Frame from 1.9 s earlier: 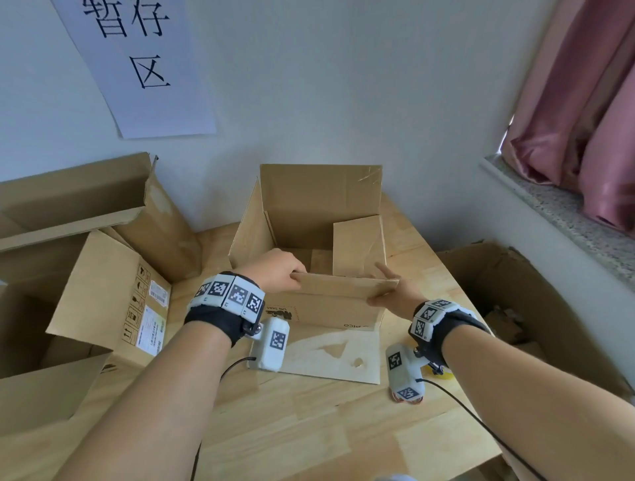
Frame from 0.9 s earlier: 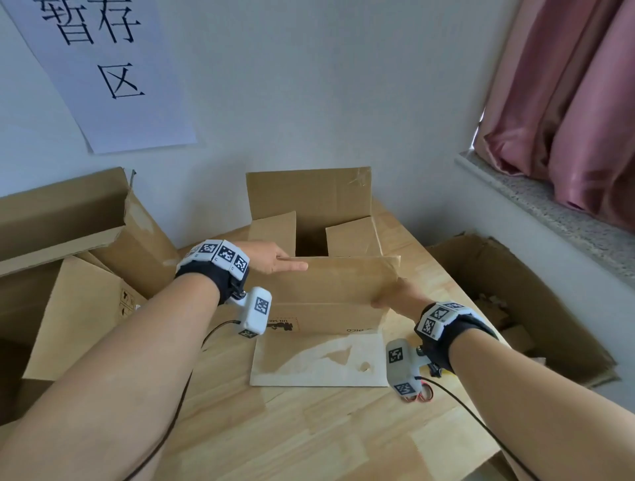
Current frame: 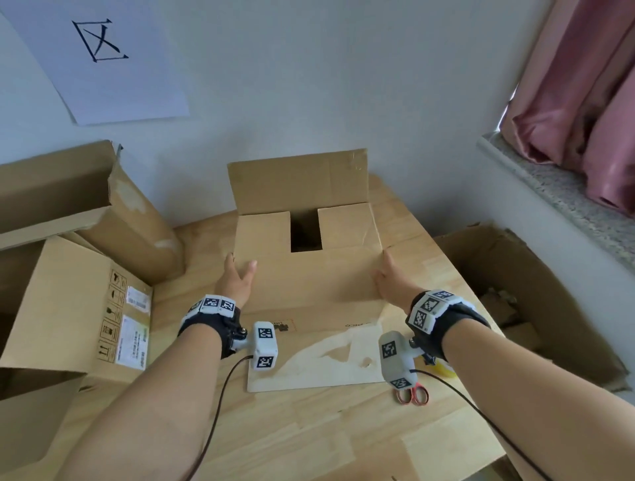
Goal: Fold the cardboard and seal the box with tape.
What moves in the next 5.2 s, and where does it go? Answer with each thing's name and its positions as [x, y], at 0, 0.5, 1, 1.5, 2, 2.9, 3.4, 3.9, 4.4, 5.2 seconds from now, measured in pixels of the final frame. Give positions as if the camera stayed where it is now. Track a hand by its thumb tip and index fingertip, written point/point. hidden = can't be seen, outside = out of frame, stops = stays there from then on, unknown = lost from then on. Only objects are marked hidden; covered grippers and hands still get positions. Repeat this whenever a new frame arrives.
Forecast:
brown cardboard box with torn white flap: [310, 273] [307, 280] [307, 275] [307, 275] [311, 283] [314, 306] [319, 306] [319, 308] [317, 310] [325, 306]
left hand: [255, 262]/[229, 253] [248, 273]/[225, 267] [241, 234]/[229, 210] [259, 184]/[249, 179] [270, 250]/[268, 236] [270, 280]/[266, 263] [269, 276]/[275, 264] [254, 270]/[236, 257] [256, 271]/[235, 256] [318, 294]/[310, 261]
right hand: [376, 272]/[384, 252] [367, 270]/[381, 249] [364, 266]/[379, 248] [366, 259]/[377, 263] [366, 263]/[383, 255] [376, 268]/[380, 247] [377, 270]/[375, 248] [381, 271]/[375, 250] [372, 271]/[374, 254] [432, 301]/[432, 301]

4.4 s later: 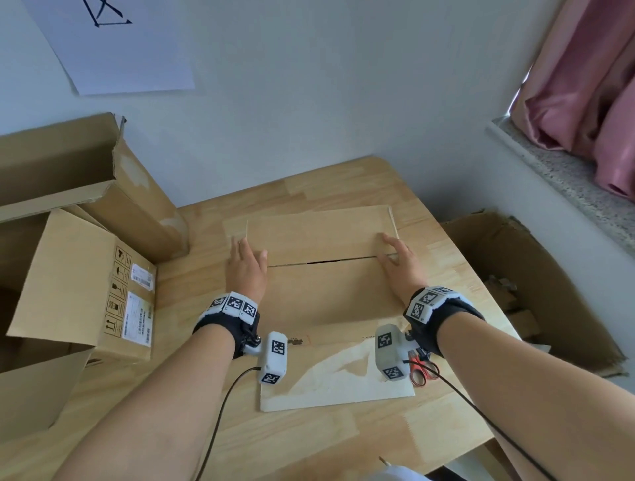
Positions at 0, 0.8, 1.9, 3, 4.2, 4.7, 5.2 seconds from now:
yellow tape roll: [441, 340] [441, 340] [478, 327] [366, 254] [337, 239] [310, 242] [305, 246]
left hand: [262, 249]/[241, 234] [325, 273]/[317, 241] [323, 273]/[315, 241] [327, 274]/[316, 243] [308, 285]/[306, 223] [308, 283]/[305, 225] [244, 236]/[242, 246]
right hand: [380, 251]/[381, 235] [438, 283]/[438, 284] [457, 339]/[455, 329] [370, 215]/[383, 238] [363, 212]/[378, 236] [325, 219]/[344, 239] [332, 216]/[352, 233]

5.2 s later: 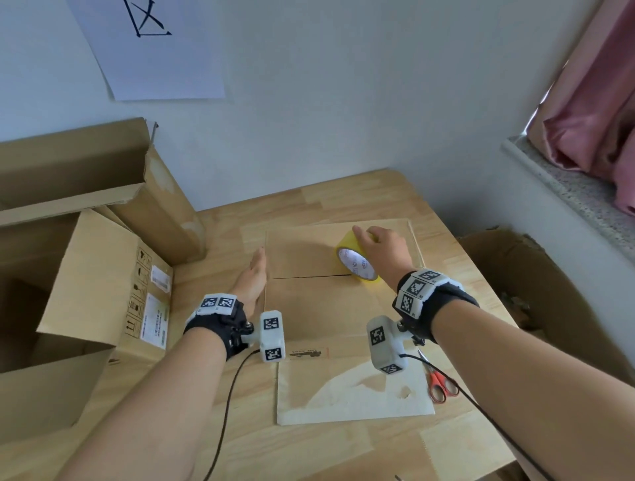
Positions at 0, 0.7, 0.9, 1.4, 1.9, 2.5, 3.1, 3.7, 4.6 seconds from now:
yellow tape roll: [359, 259] [366, 262] stops
left hand: [268, 244]/[263, 253] [272, 257]/[264, 245] [276, 258]/[267, 246] [327, 241]/[339, 257] [341, 243]/[339, 246] [345, 234]/[343, 241] [349, 217]/[345, 226] [338, 221]/[334, 229] [322, 334]/[328, 261]
right hand: [357, 228]/[377, 246] [374, 222]/[388, 251] [378, 226]/[393, 255] [381, 228]/[396, 257] [366, 232]/[382, 257] [357, 231]/[365, 235] [360, 229]/[363, 235] [359, 231]/[357, 234] [357, 229]/[356, 235]

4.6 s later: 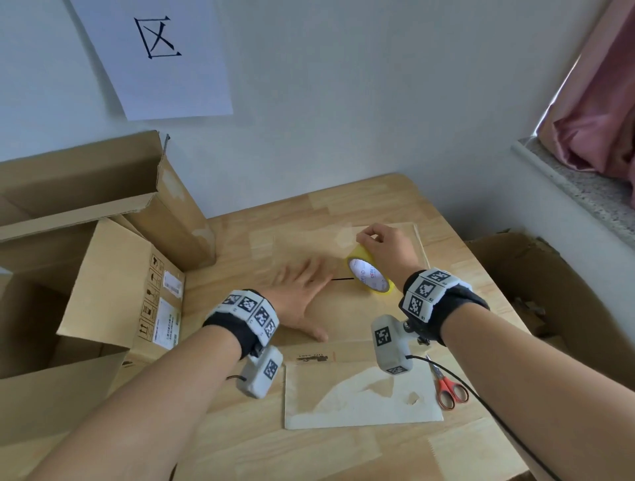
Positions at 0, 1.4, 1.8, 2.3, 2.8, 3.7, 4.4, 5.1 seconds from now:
yellow tape roll: [370, 270] [355, 274] [355, 273] [358, 268] [347, 271] [338, 269] [333, 271] [329, 272]
left hand: [328, 338]/[333, 266] [301, 273]/[292, 245] [280, 264]/[271, 247] [294, 250]/[290, 235] [260, 249]/[286, 261] [297, 266]/[292, 258] [265, 236]/[277, 247] [277, 222]/[279, 245]
right hand: [361, 234]/[361, 240] [345, 239]/[345, 245] [347, 238]/[346, 244] [340, 237]/[341, 244] [329, 239]/[330, 247] [317, 238]/[318, 244] [311, 241]/[311, 247] [306, 243]/[307, 248]

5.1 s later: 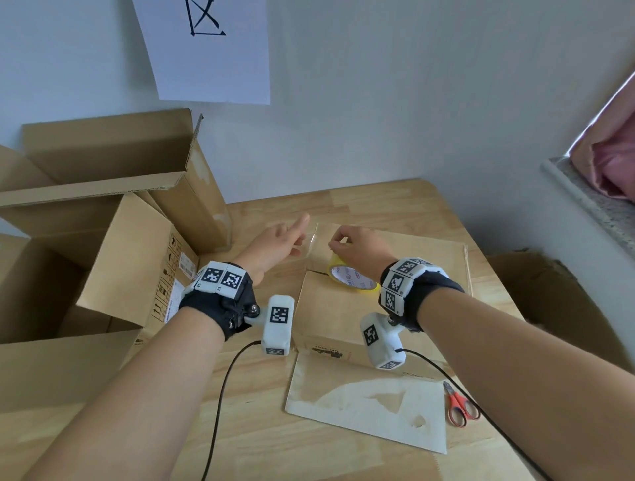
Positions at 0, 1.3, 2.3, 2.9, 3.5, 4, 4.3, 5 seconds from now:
yellow tape roll: [353, 273] [349, 271] [387, 277] [378, 278] [373, 278] [369, 277] stops
left hand: [308, 216]/[305, 240] [311, 245]/[312, 254] [307, 249]/[311, 254] [298, 240]/[301, 247] [299, 243]/[296, 251] [284, 249]/[283, 257] stops
right hand: [333, 241]/[333, 246] [331, 243]/[354, 261] [361, 250]/[383, 266] [363, 250]/[374, 266] [361, 248]/[378, 269] [356, 247]/[370, 267] stops

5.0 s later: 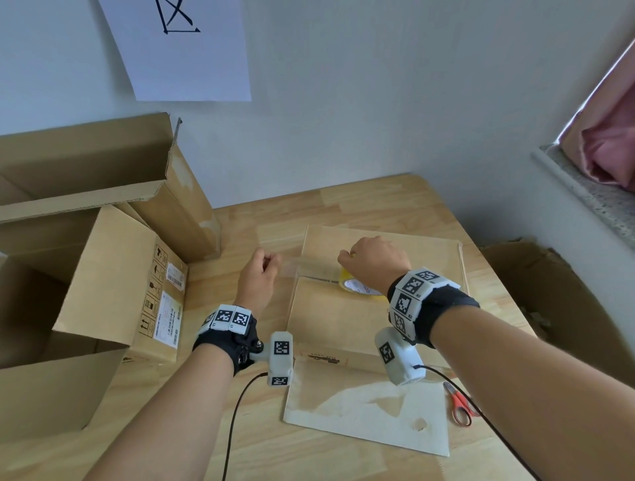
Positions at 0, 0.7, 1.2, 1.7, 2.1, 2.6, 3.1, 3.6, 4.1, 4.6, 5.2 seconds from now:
yellow tape roll: [361, 282] [355, 282] [351, 279] [346, 279] [347, 279] [346, 279] [347, 280] stops
left hand: [279, 256]/[277, 265] [270, 262]/[270, 269] [270, 254]/[270, 261] [275, 262]/[274, 271] [283, 272]/[291, 281] [281, 284]/[286, 280] [291, 285]/[298, 283] [287, 289]/[278, 292] [303, 263]/[307, 281] [325, 303]/[298, 256] [324, 296]/[307, 257]
right hand: [348, 250]/[363, 269] [325, 262]/[353, 270] [336, 249]/[345, 267] [335, 251]/[347, 263] [335, 252]/[348, 263] [335, 251]/[348, 262] [335, 252]/[348, 263] [335, 252]/[349, 262] [336, 254]/[349, 262] [335, 259]/[347, 266] [329, 249]/[362, 265]

